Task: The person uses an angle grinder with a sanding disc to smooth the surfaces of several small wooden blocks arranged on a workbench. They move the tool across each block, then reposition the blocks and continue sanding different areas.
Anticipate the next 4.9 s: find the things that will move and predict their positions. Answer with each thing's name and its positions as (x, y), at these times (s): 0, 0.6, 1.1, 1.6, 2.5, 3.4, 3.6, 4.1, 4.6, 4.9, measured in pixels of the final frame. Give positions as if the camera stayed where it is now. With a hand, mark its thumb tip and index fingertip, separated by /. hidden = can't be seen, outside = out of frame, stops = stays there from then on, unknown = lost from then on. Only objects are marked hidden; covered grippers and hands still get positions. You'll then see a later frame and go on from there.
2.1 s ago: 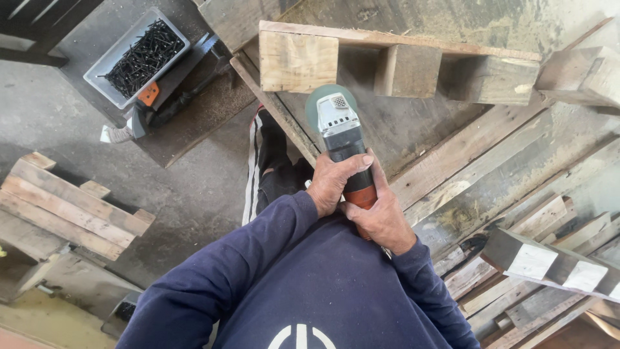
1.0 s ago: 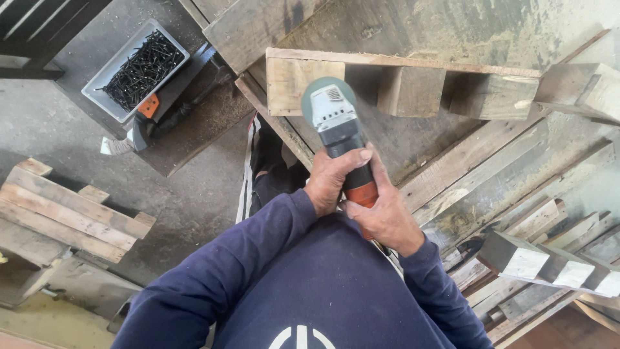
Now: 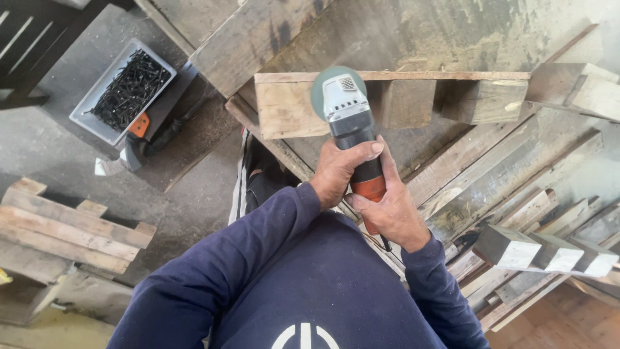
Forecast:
orange and black angle grinder: (355, 139) (419, 142) (466, 141) (439, 132) (437, 123) (429, 150) (435, 143) (445, 171) (423, 193) (425, 158)
left hand: (373, 146)/(370, 139) (442, 151)/(432, 146) (488, 154)/(477, 153) (465, 141)/(454, 138) (462, 140)/(449, 140) (457, 160)/(444, 158) (458, 159)/(446, 158) (466, 179)/(452, 177) (445, 196)/(436, 192) (446, 164)/(437, 163)
right hand: (349, 197)/(380, 137) (403, 195)/(441, 147) (439, 190)/(474, 152) (426, 189)/(465, 139) (410, 181)/(436, 146) (408, 201)/(437, 157) (416, 197)/(441, 158) (431, 219)/(452, 175) (413, 239)/(436, 192) (418, 211)/(442, 164)

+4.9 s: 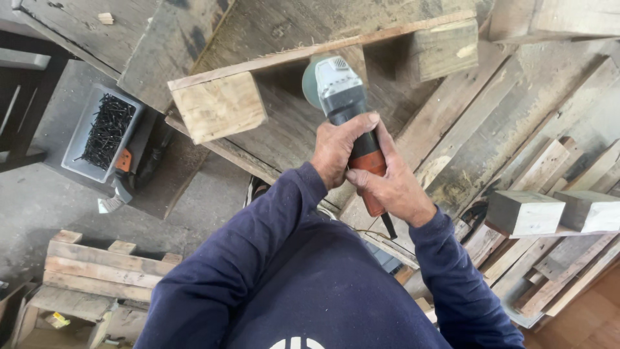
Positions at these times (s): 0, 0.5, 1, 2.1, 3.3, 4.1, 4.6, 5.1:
orange and black angle grinder: (349, 118) (374, 93) (407, 76) (365, 115) (357, 147) (397, 136) (373, 134) (355, 86)
left hand: (370, 117)/(370, 121) (393, 94)/(394, 96) (430, 77)/(423, 80) (388, 116)/(386, 119) (378, 153)/(375, 148) (419, 141)/(412, 136) (393, 139)/(390, 137) (379, 91)/(375, 97)
right hand: (351, 175)/(375, 120) (368, 151)/(402, 91) (397, 132)/(431, 77) (359, 173)/(378, 125) (363, 203)/(383, 145) (392, 188)/(419, 133) (371, 190)/(395, 139) (346, 145)/(380, 102)

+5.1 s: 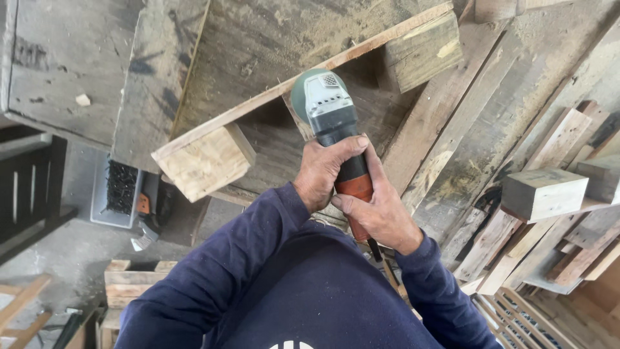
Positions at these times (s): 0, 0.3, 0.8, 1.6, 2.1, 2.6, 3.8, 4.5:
orange and black angle grinder: (339, 138) (354, 128) (428, 93) (462, 81) (469, 65) (427, 78) (362, 113) (372, 153)
left hand: (362, 143)/(361, 142) (374, 129)/(373, 128) (451, 94)/(444, 96) (491, 79)/(481, 83) (493, 69)/(483, 73) (449, 83)/(440, 85) (382, 110)/(380, 109) (397, 160)/(392, 156)
right hand: (337, 201)/(368, 142) (353, 187)/(382, 123) (421, 151)/(455, 92) (460, 141)/(492, 79) (456, 127)/(500, 55) (422, 141)/(455, 76) (375, 175)/(392, 109) (379, 214)/(386, 165)

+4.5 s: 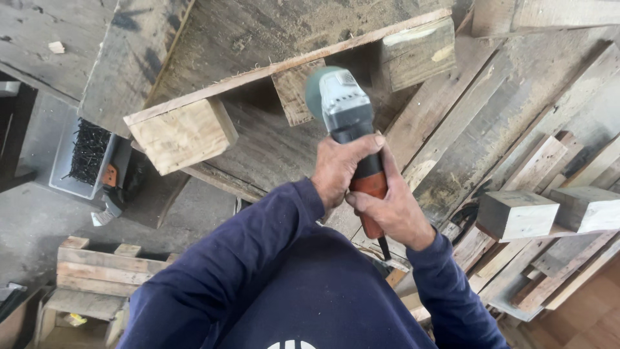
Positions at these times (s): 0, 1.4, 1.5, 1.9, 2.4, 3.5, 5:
orange and black angle grinder: (353, 136) (305, 186) (278, 200) (220, 212) (257, 197) (267, 170) (217, 188)
left hand: (377, 145)/(373, 142) (323, 193)/(321, 179) (297, 204)/(295, 189) (233, 212)/(239, 193) (271, 196)/(268, 182) (277, 172)/(286, 159) (226, 185)/(237, 174)
right hand: (352, 200)/(366, 151) (319, 238)/(328, 173) (302, 251)/(301, 182) (257, 257)/(240, 188) (287, 243)/(279, 177) (285, 226)/(292, 154) (243, 237)/(237, 165)

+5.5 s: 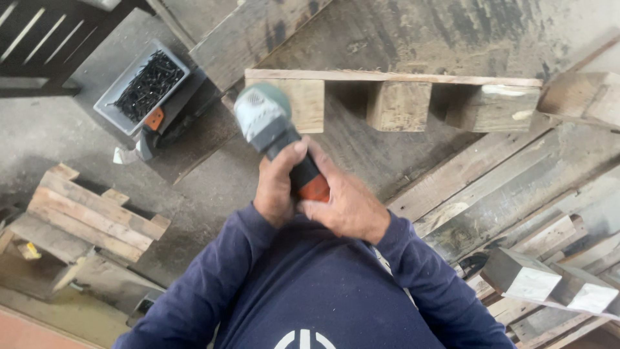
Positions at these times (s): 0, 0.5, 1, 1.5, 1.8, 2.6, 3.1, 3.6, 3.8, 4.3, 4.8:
orange and black angle grinder: (284, 147) (269, 143) (323, 183) (425, 198) (482, 193) (510, 192) (526, 167) (553, 184) (529, 193) (508, 197) (544, 200)
left hand: (299, 149)/(305, 144) (282, 143)/(287, 141) (341, 188)/(340, 179) (447, 212)/(438, 203) (505, 210)/(493, 203) (547, 198)/(532, 194) (561, 177)/(540, 170) (578, 198)/(561, 196) (561, 205)/(545, 202) (541, 207)/(526, 202) (575, 213)/(558, 207)
right hand: (306, 211)/(312, 139) (292, 206)/(297, 131) (333, 240)/(352, 175) (406, 246)/(446, 202) (454, 236)/(483, 205) (492, 227)/(519, 193) (504, 209)/(539, 175) (525, 219)/(560, 194) (507, 233)/(542, 202) (497, 240)/(520, 198) (520, 235)/(556, 205)

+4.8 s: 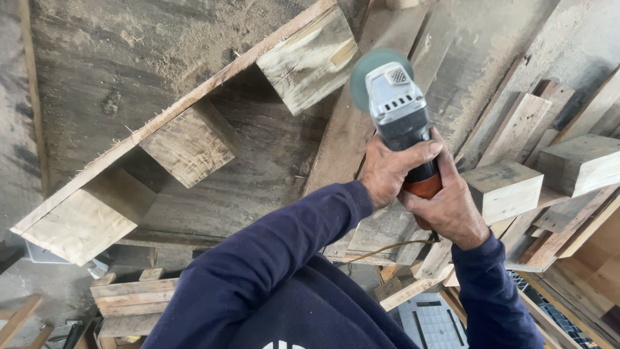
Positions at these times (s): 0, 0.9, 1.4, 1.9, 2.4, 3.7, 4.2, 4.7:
orange and black angle grinder: (407, 137) (390, 126) (381, 104) (350, 95) (356, 107) (312, 130) (359, 105) (337, 161)
left hand: (433, 147)/(428, 135) (417, 135)/(413, 126) (410, 112)/(404, 106) (378, 111)/(371, 106) (383, 125)/(376, 116) (340, 132)/(335, 122) (383, 113)/(379, 103) (360, 164)/(358, 155)
right hand: (401, 193)/(435, 126) (394, 188)/(422, 112) (382, 180)/(407, 99) (346, 173)/(372, 104) (350, 187)/(375, 126) (320, 203)/(344, 121) (355, 178)/(390, 95) (339, 219)/(368, 144)

